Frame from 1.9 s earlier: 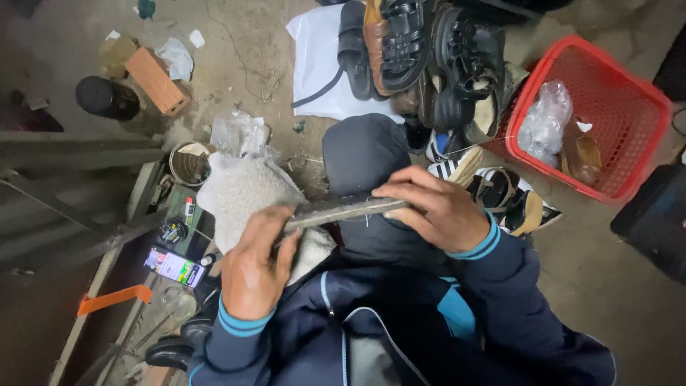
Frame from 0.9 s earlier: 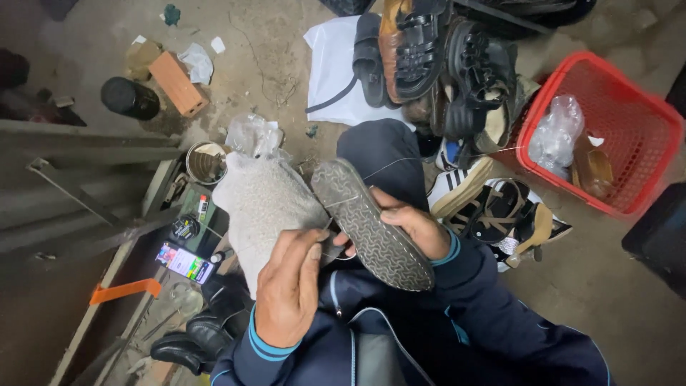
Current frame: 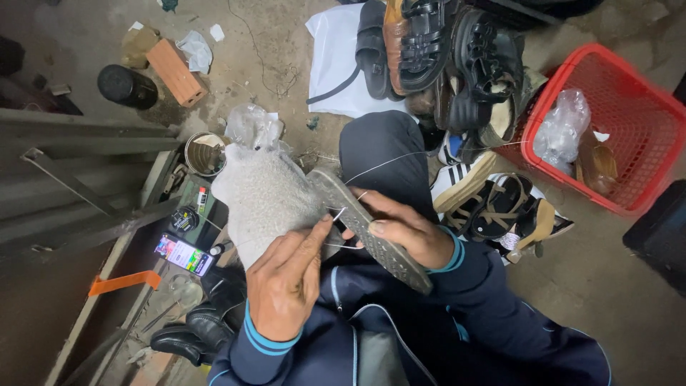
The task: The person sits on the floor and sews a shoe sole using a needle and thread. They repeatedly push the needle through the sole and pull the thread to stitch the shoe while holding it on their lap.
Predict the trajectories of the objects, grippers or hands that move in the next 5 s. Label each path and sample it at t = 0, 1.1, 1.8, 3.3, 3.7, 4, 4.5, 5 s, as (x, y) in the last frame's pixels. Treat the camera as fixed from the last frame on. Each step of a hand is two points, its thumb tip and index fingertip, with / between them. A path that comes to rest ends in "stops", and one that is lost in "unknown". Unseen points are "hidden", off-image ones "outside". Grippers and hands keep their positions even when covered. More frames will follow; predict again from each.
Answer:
dark gray shoe sole: (369, 229) (345, 240) (344, 245) stops
sewing awl with metal needle: (333, 219) (316, 217) (311, 222) hidden hidden hidden hidden hidden
white thread: (386, 163) (371, 173) (373, 171) (383, 162) (386, 162) (382, 163) (369, 168) (370, 171)
left hand: (311, 244)/(327, 219) (308, 225)/(318, 221) (308, 225)/(313, 225) (315, 223)/(311, 224) (315, 223)/(309, 226) (314, 224)/(309, 226) (314, 221)/(309, 226) (317, 223)/(297, 247)
right hand: (373, 229)/(343, 195) (334, 234)/(331, 202) (331, 207)/(321, 206) (331, 204)/(331, 211) (331, 203)/(324, 211) (330, 206)/(323, 210) (334, 212)/(326, 212) (336, 213)/(326, 210)

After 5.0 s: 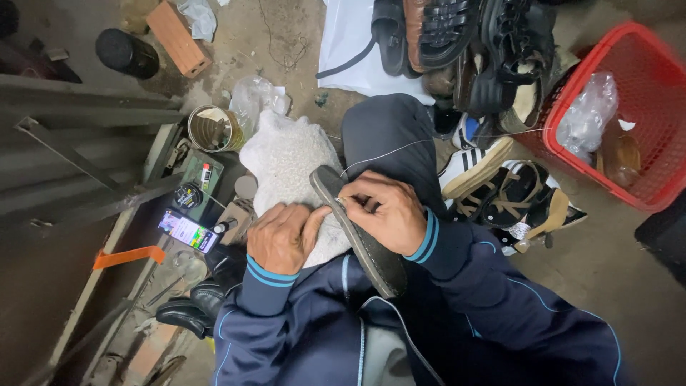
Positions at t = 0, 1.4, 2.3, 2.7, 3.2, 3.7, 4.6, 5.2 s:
dark gray shoe sole: (359, 232) (364, 232) (384, 233) (391, 233) (406, 217) (375, 127) (356, 157) (356, 152)
sewing awl with metal needle: hidden (320, 216) (353, 214) (354, 222) hidden hidden hidden (375, 183)
white thread: (386, 154) (385, 159) (358, 204) (358, 198) (355, 212) (357, 207) (333, 174) (343, 173)
left hand: (327, 207)/(305, 231) (312, 227)/(318, 220) (344, 221)/(355, 221) (341, 219)/(351, 217) (327, 255)/(346, 243) (316, 205)/(296, 173) (289, 224)/(290, 198) (358, 205)/(374, 188)
right hand: (347, 198)/(337, 194) (343, 213)/(314, 169) (370, 204)/(355, 160) (380, 204)/(370, 157) (411, 158)/(419, 147) (430, 180)/(441, 171) (383, 191)/(387, 191) (388, 191)/(396, 186)

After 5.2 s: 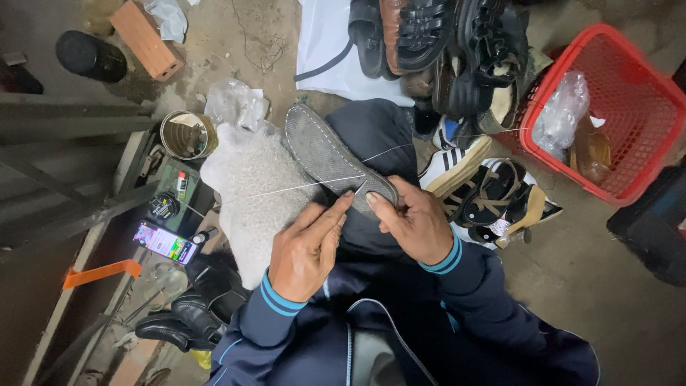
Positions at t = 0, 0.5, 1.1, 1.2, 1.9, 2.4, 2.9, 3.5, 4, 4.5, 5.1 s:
dark gray shoe sole: (334, 161) (334, 167) (327, 176) (325, 174) (316, 177) (312, 175) (316, 176) (315, 178) (315, 178) (315, 178) (326, 168)
sewing awl with metal needle: (354, 194) (347, 198) (331, 201) (324, 201) (309, 203) (307, 201) (265, 215) (270, 227) (311, 221) (294, 209) (229, 250)
white thread: (322, 183) (316, 180) (372, 162) (372, 163) (356, 171) (342, 200) (333, 196) (363, 196) (369, 224) (342, 188) (300, 198)
left hand: (338, 217)/(353, 199) (326, 222)/(345, 205) (312, 217)/(334, 209) (300, 216)/(322, 207) (303, 205)/(304, 210) (305, 202)/(298, 217) (280, 219)/(246, 229) (284, 224)/(264, 246) (309, 217)/(308, 205) (307, 203)/(301, 199) (213, 268)/(223, 265)
right hand: (368, 200)/(377, 193) (362, 204)/(372, 194) (336, 221)/(354, 211) (329, 229)/(344, 210) (334, 203)/(331, 184) (362, 206)/(350, 202) (354, 202)/(346, 167) (487, 205)/(526, 240) (461, 215)/(468, 249) (414, 189)/(428, 165) (345, 211)/(359, 182)

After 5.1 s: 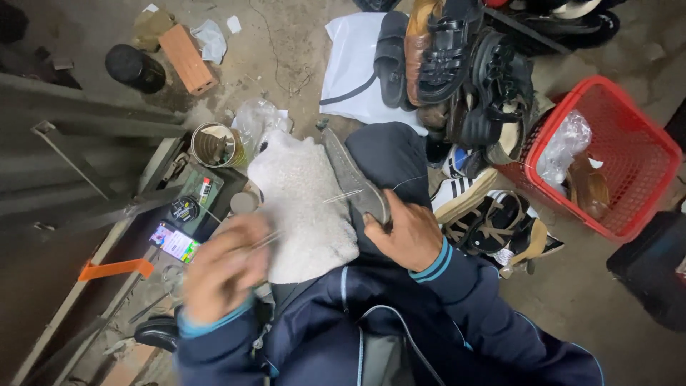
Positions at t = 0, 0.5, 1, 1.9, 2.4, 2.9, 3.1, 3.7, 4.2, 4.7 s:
dark gray shoe sole: (353, 178) (349, 185) (349, 185) (350, 187) (356, 183) (386, 186) (381, 184) (391, 197) (365, 183) (354, 182)
sewing awl with metal needle: (264, 241) hidden hidden (340, 229) (361, 232) (417, 228) (430, 229) (403, 228) (358, 204) (340, 194)
white thread: (332, 199) (339, 206) (323, 211) (369, 197) (363, 204) (367, 217) (365, 220) (372, 218) (379, 206) (386, 194)
left hand: (248, 256)/(257, 255) (81, 292)/(91, 300) (274, 239)/(282, 231) (336, 220)/(347, 205) (360, 221)/(366, 206) (397, 260)/(408, 235) (410, 259)/(422, 239) (375, 259)/(395, 239) (336, 216)/(355, 208) (324, 206)/(339, 203)
right hand: (367, 219)/(381, 195) (461, 177)/(468, 161) (378, 200)/(376, 197) (369, 232)/(376, 185) (376, 229)/(396, 237) (434, 221)/(447, 237) (438, 226)/(436, 210) (411, 240)/(428, 242) (368, 228)/(384, 229) (422, 183)/(421, 195)

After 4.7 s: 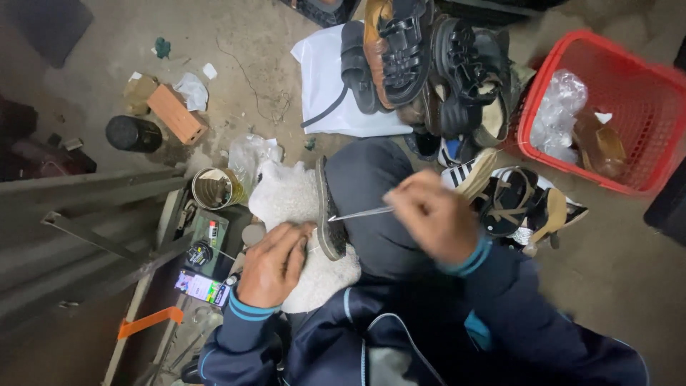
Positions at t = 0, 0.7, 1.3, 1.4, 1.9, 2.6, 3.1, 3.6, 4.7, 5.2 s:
dark gray shoe sole: (327, 210) (336, 204) (331, 210) (328, 211) (329, 206) (340, 198) (339, 201) (335, 196) (336, 205) (329, 212)
sewing awl with metal needle: (318, 223) (334, 217) (302, 254) (299, 249) (321, 234) (340, 222) (297, 310) (341, 220) hidden (322, 229)
white thread: (362, 214) (348, 212) (322, 228) (320, 230) (326, 225) (343, 211) (338, 229) (348, 203) (325, 221) (351, 221)
left hand: (304, 239)/(319, 232) (326, 230)/(327, 224) (294, 267)/(268, 290) (305, 256)/(286, 277) (318, 247)/(318, 243) (329, 233)/(339, 226) (328, 310)/(319, 320) (351, 216)/(346, 223) (304, 252)/(282, 221) (320, 247)/(328, 228)
right hand: (393, 197)/(397, 207) (360, 206)/(346, 198) (368, 233)/(358, 234) (376, 243)/(364, 251) (342, 247)/(345, 205) (370, 222)/(392, 225) (369, 218)/(391, 222) (369, 218)/(390, 219) (354, 233)/(373, 229) (417, 211)/(410, 228)

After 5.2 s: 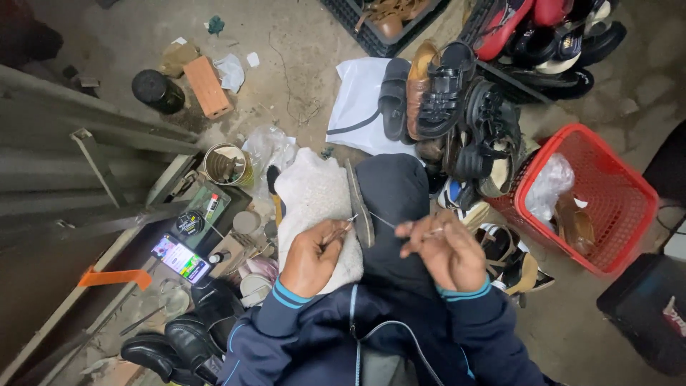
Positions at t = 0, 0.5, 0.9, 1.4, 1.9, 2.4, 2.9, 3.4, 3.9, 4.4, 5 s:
sewing awl with metal needle: (347, 222) (361, 225) (375, 227) (386, 213) (372, 217) (364, 215) (356, 217) (355, 220) (278, 244) (305, 237) (334, 265)
white thread: (381, 220) (388, 230) (352, 223) (354, 222) (359, 215) (431, 232) (373, 214) (375, 217) (346, 222) (461, 239) (374, 218)
left hand: (341, 238)/(353, 223) (341, 241)/(353, 231) (358, 260)/(365, 233) (371, 236)/(383, 224) (351, 237)/(368, 225) (341, 224)/(361, 219) (353, 221)/(356, 223) (357, 228)/(350, 228) (290, 249)/(264, 258) (315, 240)/(298, 255) (345, 277)/(331, 288)
right hand: (447, 224)/(436, 238) (403, 256)/(415, 250) (394, 232)/(414, 243) (393, 229)/(412, 217) (385, 235)/(399, 235) (368, 242)/(381, 229) (386, 219)/(381, 214) (382, 221)/(373, 208) (394, 231)/(391, 217) (635, 267)/(657, 318) (493, 248)/(497, 226)

